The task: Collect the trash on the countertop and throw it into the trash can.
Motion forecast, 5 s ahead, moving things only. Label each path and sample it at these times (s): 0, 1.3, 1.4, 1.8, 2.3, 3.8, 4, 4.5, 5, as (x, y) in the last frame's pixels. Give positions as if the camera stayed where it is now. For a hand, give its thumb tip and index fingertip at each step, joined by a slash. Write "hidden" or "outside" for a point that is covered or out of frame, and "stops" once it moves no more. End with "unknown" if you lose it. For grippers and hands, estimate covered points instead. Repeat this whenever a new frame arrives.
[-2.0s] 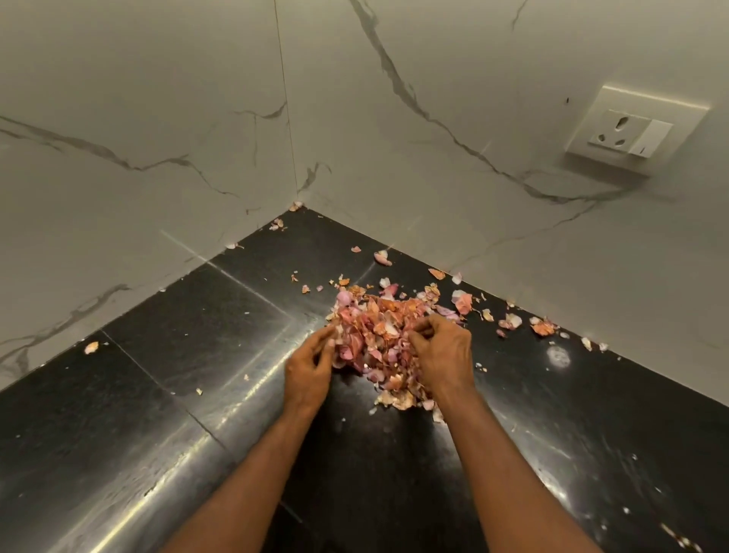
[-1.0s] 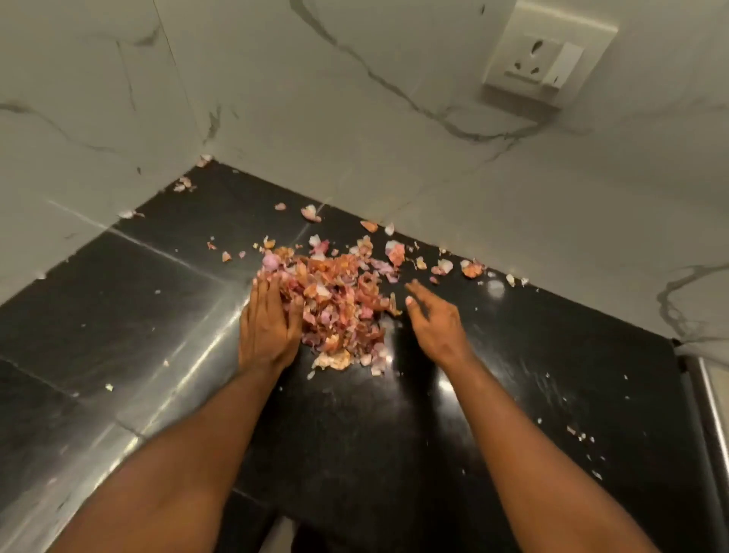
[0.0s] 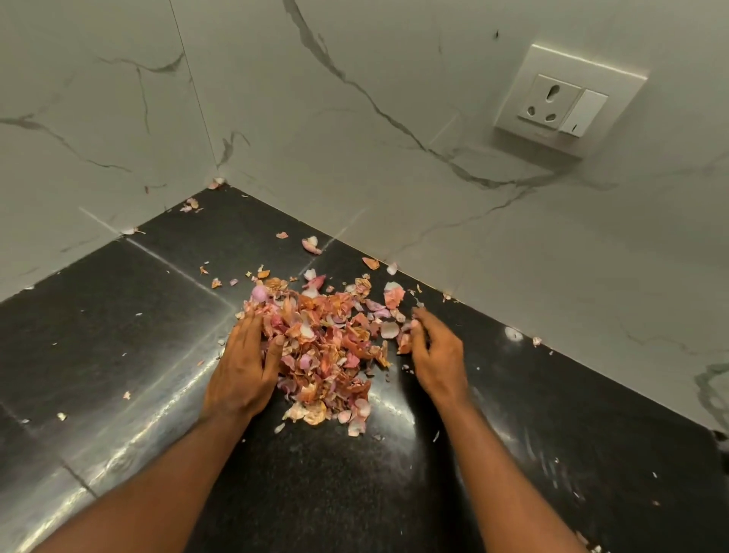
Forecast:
right hand: (416, 323)/(419, 307) (392, 296)/(403, 280) (369, 315)/(371, 293) (421, 306)/(427, 293) (404, 301)/(413, 286) (377, 270)/(373, 266) (378, 269)/(370, 270) (386, 285)/(393, 272) (352, 268)/(359, 256)

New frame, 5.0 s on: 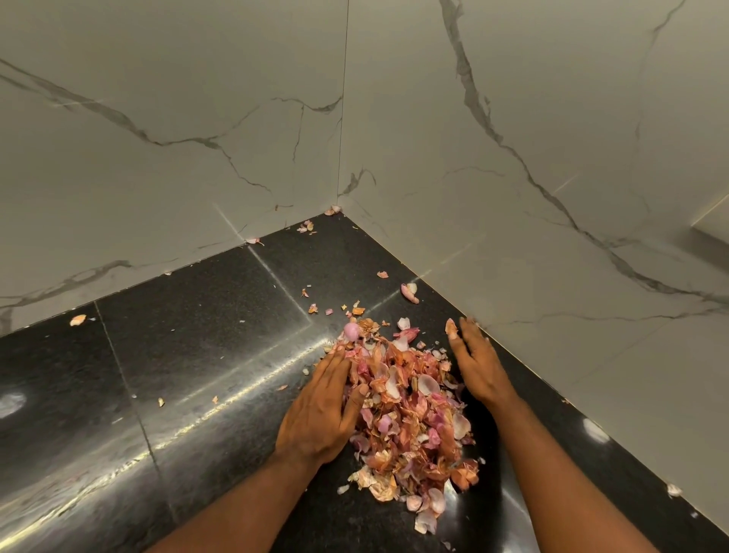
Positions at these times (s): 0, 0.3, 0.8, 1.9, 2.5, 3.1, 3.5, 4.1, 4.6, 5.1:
pile of onion peels: (404, 416) (402, 418) (391, 415) (378, 418) (380, 421) (386, 415) (386, 414) (385, 418) (386, 422) (381, 430)
left hand: (362, 387)/(346, 353) (360, 386)/(346, 352) (326, 382)/(338, 345) (367, 318)/(377, 318) (362, 319)/(380, 305) (413, 306)/(419, 304) (379, 302)/(384, 292) (347, 324)/(352, 312) (316, 336)/(331, 342) (334, 340)/(331, 313)
right hand: (453, 332)/(460, 318) (431, 353)/(412, 344) (414, 377)/(410, 366) (410, 364)/(394, 365) (391, 346)/(375, 344) (451, 375)/(435, 353) (437, 332)/(443, 317) (436, 343)/(430, 336) (419, 364)/(416, 357) (418, 363)/(400, 349)

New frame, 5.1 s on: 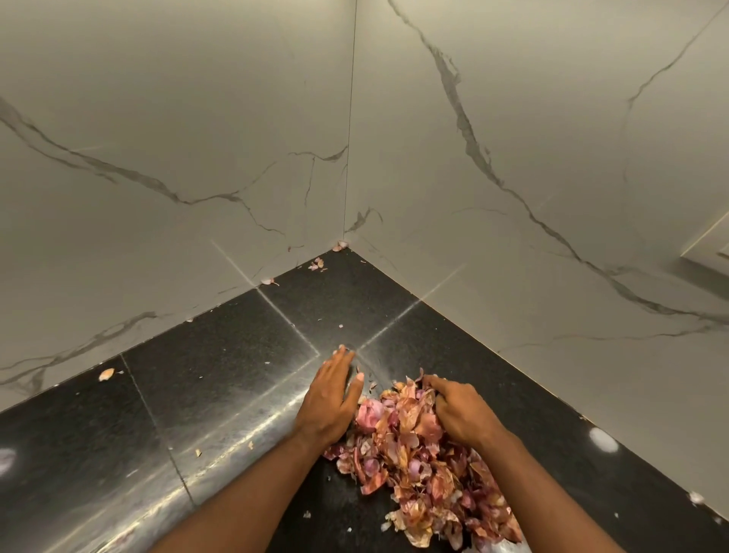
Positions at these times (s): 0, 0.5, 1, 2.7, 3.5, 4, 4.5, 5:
pile of onion peels: (416, 462) (397, 452) (393, 399) stops
left hand: (362, 376)/(354, 349) (365, 351)/(379, 360) (325, 317)/(299, 293) (345, 266)/(341, 240) unknown
right hand: (442, 392)/(423, 379) (407, 384)/(397, 369) (427, 361)/(413, 360) (422, 330)/(419, 340) unknown

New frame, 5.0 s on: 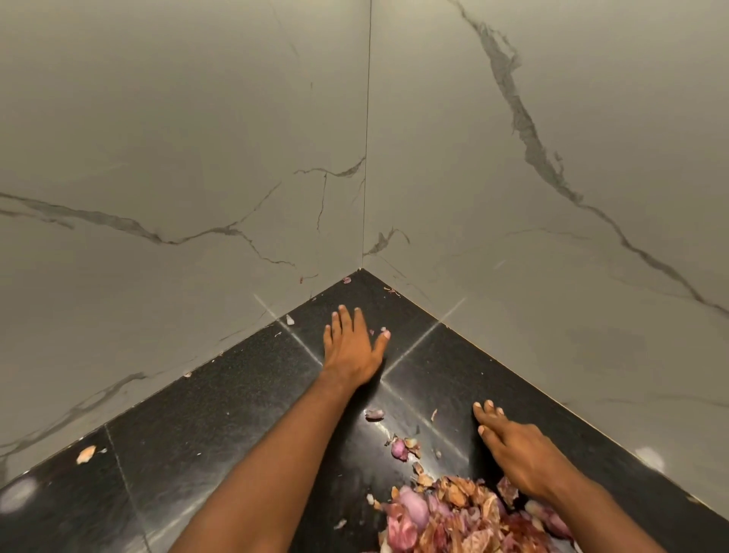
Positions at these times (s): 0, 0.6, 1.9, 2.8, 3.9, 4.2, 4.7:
pile of onion peels: (461, 519) (461, 519) outside outside hidden hidden hidden
left hand: (387, 331)/(358, 308) (410, 353)/(413, 353) (464, 547)/(462, 491) outside unknown
right hand: (483, 424)/(475, 396) (484, 431)/(479, 396) outside outside unknown

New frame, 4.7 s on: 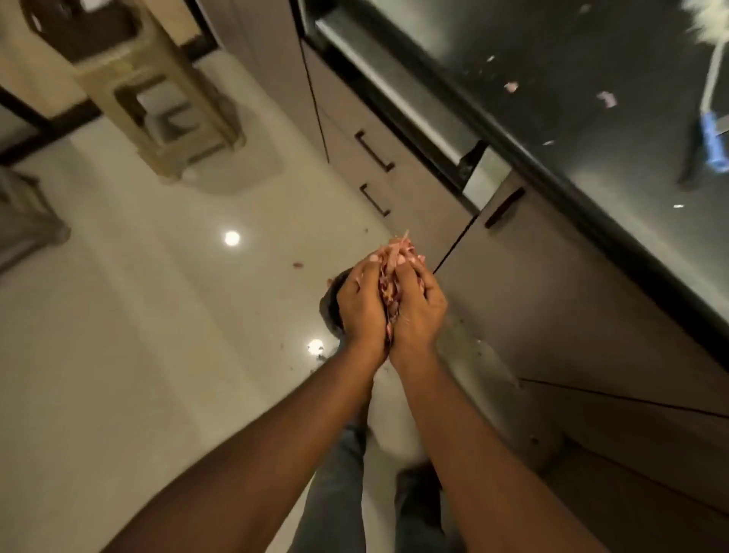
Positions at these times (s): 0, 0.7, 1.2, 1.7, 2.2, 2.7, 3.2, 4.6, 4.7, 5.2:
pile of onion peels: (393, 279) (363, 278) (354, 287) (354, 287) hidden hidden hidden hidden hidden hidden
left hand: (379, 261)/(390, 256) (344, 245)/(343, 251) (341, 263)/(343, 267) (424, 262)/(433, 273) outside outside outside outside outside outside
right hand: (396, 265)/(400, 256) (368, 254)/(371, 249) (383, 241)/(377, 247) (462, 248)/(443, 242) outside outside outside outside outside outside

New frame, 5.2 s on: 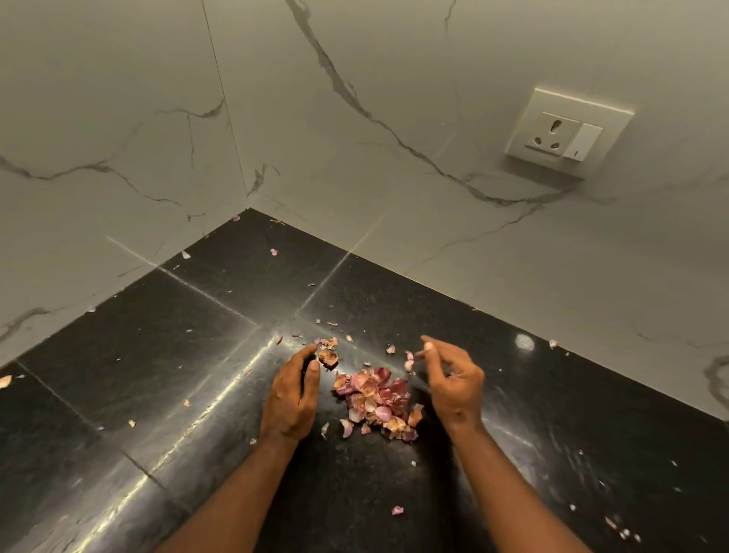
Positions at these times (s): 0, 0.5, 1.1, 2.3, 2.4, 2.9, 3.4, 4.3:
small bunch of onion peels: (376, 401) (357, 398) (360, 409) (369, 412) (370, 412) (368, 413) (365, 409) (364, 422)
left hand: (313, 361)/(316, 346) (313, 361)/(316, 347) (314, 360)/(315, 346) (321, 364)/(309, 337) (320, 363)/(307, 336) (318, 362)/(306, 336) (313, 347)/(291, 321) (354, 386)/(365, 367)
right hand: (428, 348)/(421, 347) (381, 368)/(374, 350) (380, 353)/(388, 332) (363, 350)/(358, 343) (359, 346)/(352, 339) (362, 354)/(345, 358) (385, 372)/(369, 368) (391, 391)/(373, 378)

